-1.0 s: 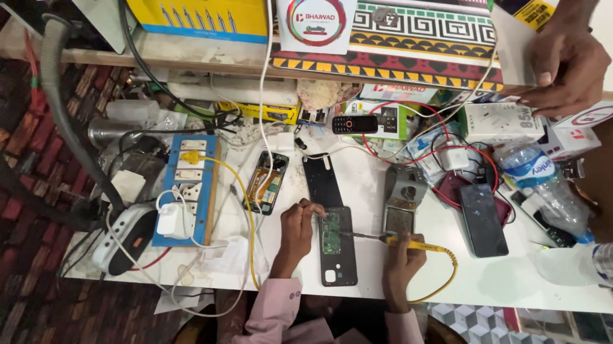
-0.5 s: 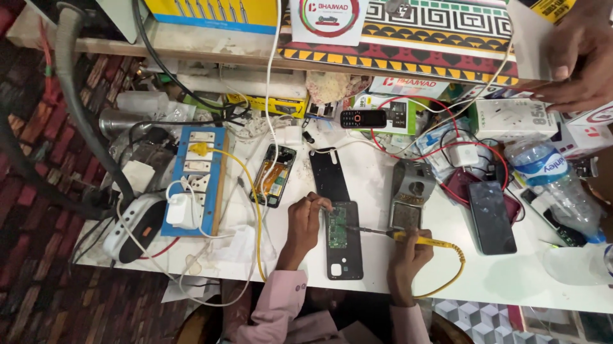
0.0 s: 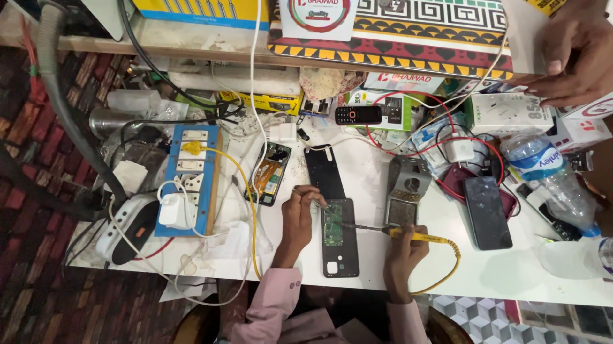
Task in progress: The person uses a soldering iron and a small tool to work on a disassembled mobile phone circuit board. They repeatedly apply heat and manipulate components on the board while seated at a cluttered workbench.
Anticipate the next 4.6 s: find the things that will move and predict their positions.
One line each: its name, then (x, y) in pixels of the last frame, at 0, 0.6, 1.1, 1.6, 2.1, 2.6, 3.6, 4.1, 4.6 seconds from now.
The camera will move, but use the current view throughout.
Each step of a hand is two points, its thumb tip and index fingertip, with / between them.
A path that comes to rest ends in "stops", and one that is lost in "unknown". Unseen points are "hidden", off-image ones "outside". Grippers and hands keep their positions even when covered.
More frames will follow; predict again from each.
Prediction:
left hand: (309, 192)/(316, 193) (308, 193)/(314, 191) (304, 191)/(311, 188) (306, 192)/(313, 194) (304, 190)/(312, 192) (301, 191)/(312, 192) (304, 194)/(312, 201) (303, 185)/(308, 180) (297, 183)/(303, 183)

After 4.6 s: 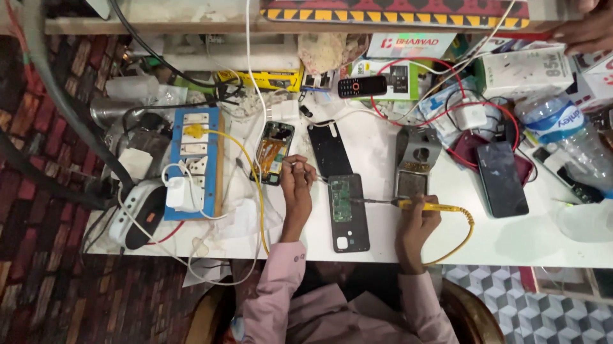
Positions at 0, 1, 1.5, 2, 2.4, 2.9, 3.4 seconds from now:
thin metal tweezers: (314, 175) (319, 181) (320, 181) (325, 178) (327, 181) (325, 186) (322, 188)
left hand: (298, 161)/(305, 161) (305, 168)/(313, 170) (310, 172)/(318, 172) (320, 170)/(325, 177) (320, 172)/(326, 179) (315, 174)/(323, 183) (312, 176)/(319, 185)

